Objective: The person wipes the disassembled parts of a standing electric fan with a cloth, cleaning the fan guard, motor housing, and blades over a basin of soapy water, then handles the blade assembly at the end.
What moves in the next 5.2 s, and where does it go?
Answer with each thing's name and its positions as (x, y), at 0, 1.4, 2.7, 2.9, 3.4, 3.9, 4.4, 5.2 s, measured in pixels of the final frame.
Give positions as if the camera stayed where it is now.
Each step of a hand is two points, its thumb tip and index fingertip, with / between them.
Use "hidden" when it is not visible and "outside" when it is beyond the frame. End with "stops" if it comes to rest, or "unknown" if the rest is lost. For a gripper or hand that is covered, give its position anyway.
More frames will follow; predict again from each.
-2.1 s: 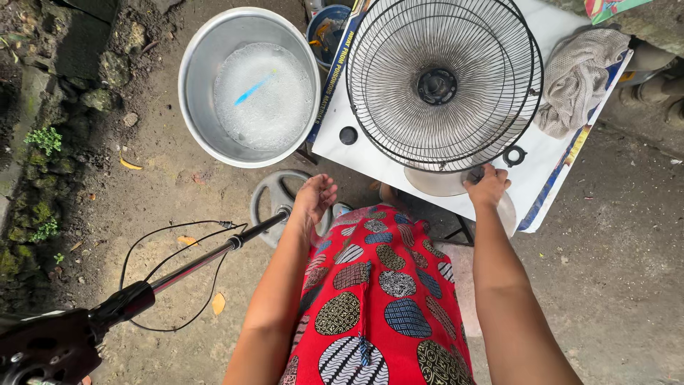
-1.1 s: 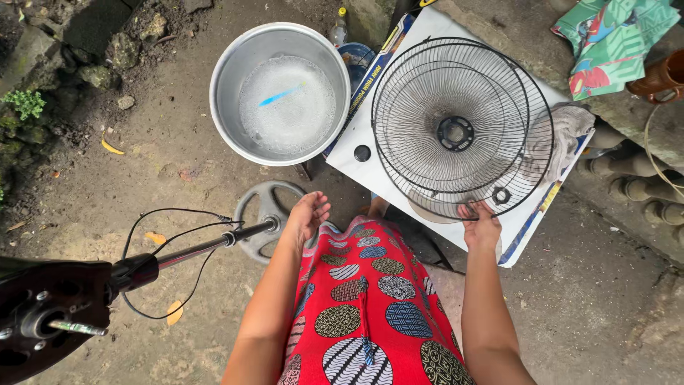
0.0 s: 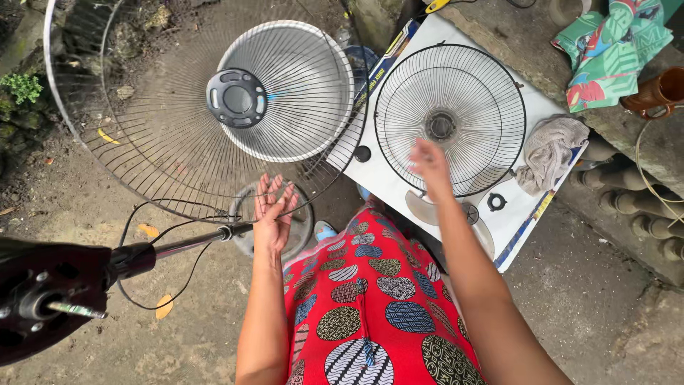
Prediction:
black wire rear fan guard with open ring hub: (236, 98) (246, 69) (163, 24) (137, 13) (82, 1) (69, 36) outside outside
light gray cleaning cloth: (552, 153) hidden (180, 109) (167, 108) (100, 100) (153, 96) (127, 21) (109, 26)
left hand: (282, 201)/(266, 176) (301, 172)/(280, 154) (259, 121)/(241, 105) (241, 110)/(219, 95) (183, 76)/(172, 68) (178, 95)/(152, 93) (188, 82)/(163, 75) (211, 89)/(188, 74)
right hand: (414, 153)/(417, 138) (543, 97)/(561, 82) (211, 130)/(170, 121) (206, 115)/(163, 120) (127, 94)/(81, 93) (157, 86)/(126, 92) (158, 37)/(123, 31) (142, 39)/(101, 36)

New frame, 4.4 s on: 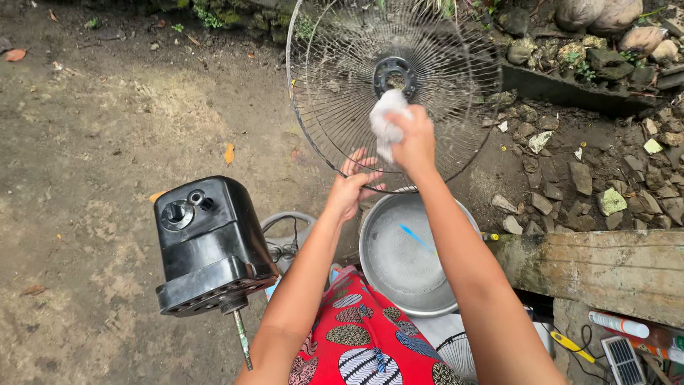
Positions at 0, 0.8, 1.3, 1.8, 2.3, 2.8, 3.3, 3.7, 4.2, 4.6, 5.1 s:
black wire rear fan guard with open ring hub: (394, 79) (411, 102) (402, 99) (393, 107) (415, 52) (368, 90) (375, 83) (381, 92) (401, 91) (402, 100) (410, 86)
light gray cleaning cloth: (390, 120) (380, 116) (411, 116) (347, 139) (387, 131) (348, 164) (328, 133) (373, 100) (347, 105) (334, 125) (331, 134)
left hand: (368, 176)/(362, 151) (373, 196)/(374, 170) (372, 195)/(368, 170) (381, 194)/(382, 189) (303, 127)/(313, 125) (295, 145)/(316, 149) (302, 149)/(324, 157) (307, 162)/(325, 158) (345, 165)/(350, 160) (342, 178)/(342, 162) (337, 168)/(336, 151)
right hand: (391, 146)/(383, 126) (384, 142)/(372, 120) (394, 150)/(397, 118) (333, 165)/(324, 129) (377, 159)/(356, 141) (344, 178)/(337, 157) (330, 139)/(315, 125) (356, 124)/(362, 92) (349, 125)/(343, 101) (353, 138)/(335, 129) (345, 139)/(326, 134)

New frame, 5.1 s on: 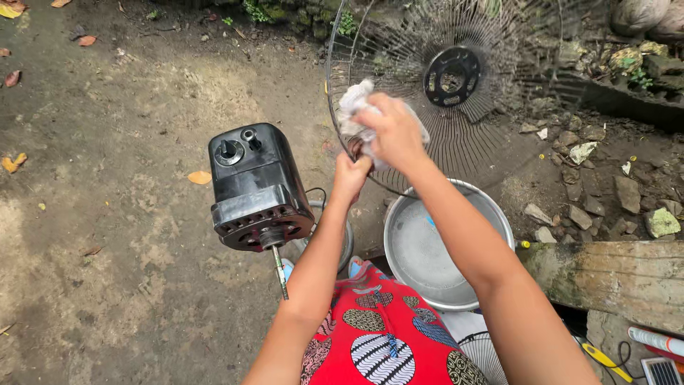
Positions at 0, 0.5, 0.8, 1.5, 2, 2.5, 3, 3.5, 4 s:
black wire rear fan guard with open ring hub: (452, 77) (440, 110) (435, 117) (442, 105) (465, 18) (428, 56) (416, 58) stops
light gray cleaning cloth: (369, 118) (399, 92) (368, 110) (367, 91) (399, 129) (398, 81) (381, 68) (391, 49) (387, 48)
left hand: (369, 157)/(370, 139) (364, 168)/(366, 157) (371, 174)/(371, 161) (382, 171)/(377, 163) (355, 123)/(356, 107) (374, 152)/(373, 143) (362, 157)/(362, 146) (362, 162)/(361, 149) (374, 170)/(371, 152)
right hand: (382, 125)/(364, 117) (407, 101)/(398, 86) (352, 110)/(358, 89) (344, 120)/(359, 78) (387, 155)/(369, 145) (395, 114)/(403, 75) (389, 106)/(388, 78) (404, 72)/(399, 57) (379, 91)/(374, 69)

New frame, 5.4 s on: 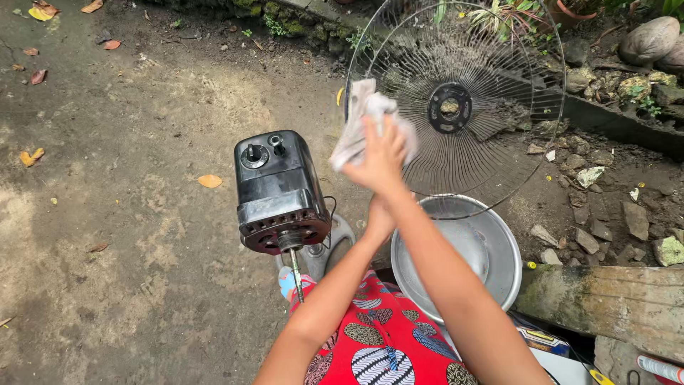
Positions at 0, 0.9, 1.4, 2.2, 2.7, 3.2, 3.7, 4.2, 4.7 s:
black wire rear fan guard with open ring hub: (450, 108) (417, 90) (442, 102) (422, 97) (424, 110) (414, 96) (450, 105) (430, 87) (439, 91)
light gray cleaning cloth: (369, 123) (405, 178) (364, 145) (382, 122) (351, 138) (362, 112) (385, 132) (381, 180) (374, 152)
left hand: (405, 197)/(395, 204) (374, 166)/(378, 159) (400, 193)/(396, 176) (384, 204)/(377, 181) (392, 205)/(390, 189) (391, 194)/(374, 174) (412, 201)/(413, 178) (366, 160)/(370, 147) (388, 190)/(388, 164)
right hand: (355, 164)/(368, 120) (419, 201)/(404, 187) (368, 173)/(361, 152) (395, 139)/(396, 131) (368, 143)/(370, 126) (368, 123)/(379, 108) (383, 159)/(390, 135) (400, 200)/(393, 188) (358, 170)/(361, 159)

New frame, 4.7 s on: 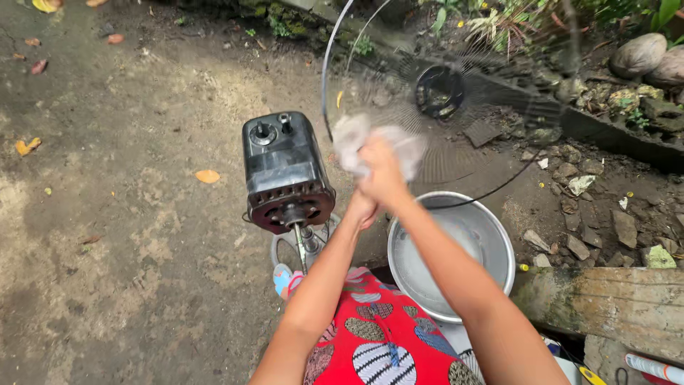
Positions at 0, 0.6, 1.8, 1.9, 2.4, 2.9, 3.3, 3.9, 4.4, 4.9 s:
black wire rear fan guard with open ring hub: (438, 92) (444, 107) (394, 76) (386, 73) (466, 28) (454, 108) (447, 109) (458, 121) (409, 106) (404, 107)
light gray cleaning cloth: (374, 148) (371, 141) (408, 142) (425, 127) (458, 150) (439, 140) (399, 124) (397, 78) (371, 161) (387, 145)
left hand: (386, 187)/(387, 163) (393, 197)/(391, 176) (369, 184)/(364, 161) (372, 181)/(367, 159) (377, 164)/(375, 132) (398, 197)/(399, 172) (388, 207)/(388, 182) (384, 206)/(387, 181) (368, 198)/(361, 178) (363, 202)/(358, 181)
right hand: (358, 166)/(361, 155) (379, 165)/(364, 142) (407, 142)/(415, 128) (403, 153)/(422, 128) (444, 172)/(441, 168) (430, 129)/(442, 111) (415, 107)/(422, 93) (403, 90)/(403, 55) (371, 148)/(376, 132) (410, 147)/(413, 148)

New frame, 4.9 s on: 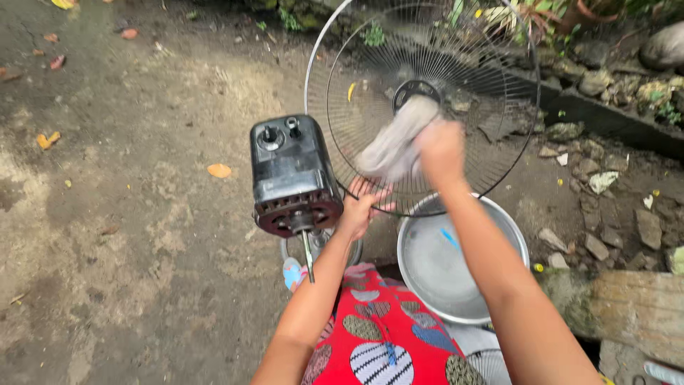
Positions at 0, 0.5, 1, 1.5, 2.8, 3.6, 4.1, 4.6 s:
black wire rear fan guard with open ring hub: (417, 103) (440, 111) (429, 117) (417, 108) (451, 138) (424, 125) (433, 143) (439, 143)
light gray cleaning cloth: (399, 142) (476, 137) (502, 126) (586, 196) (504, 139) (448, 135) (455, 156) (456, 150)
left hand: (373, 200)/(368, 178) (374, 197)/(372, 172) (372, 204)/(370, 178) (372, 196)/(374, 171) (360, 163)/(394, 154) (354, 165)/(386, 160) (344, 157)/(376, 153) (344, 152)/(375, 151)
right hand: (423, 145)/(426, 145) (512, 115)/(528, 110) (479, 143)/(494, 122) (646, 190)/(631, 167) (494, 144)/(533, 120) (442, 134)/(457, 126) (468, 149)/(471, 141) (424, 162)/(452, 142)

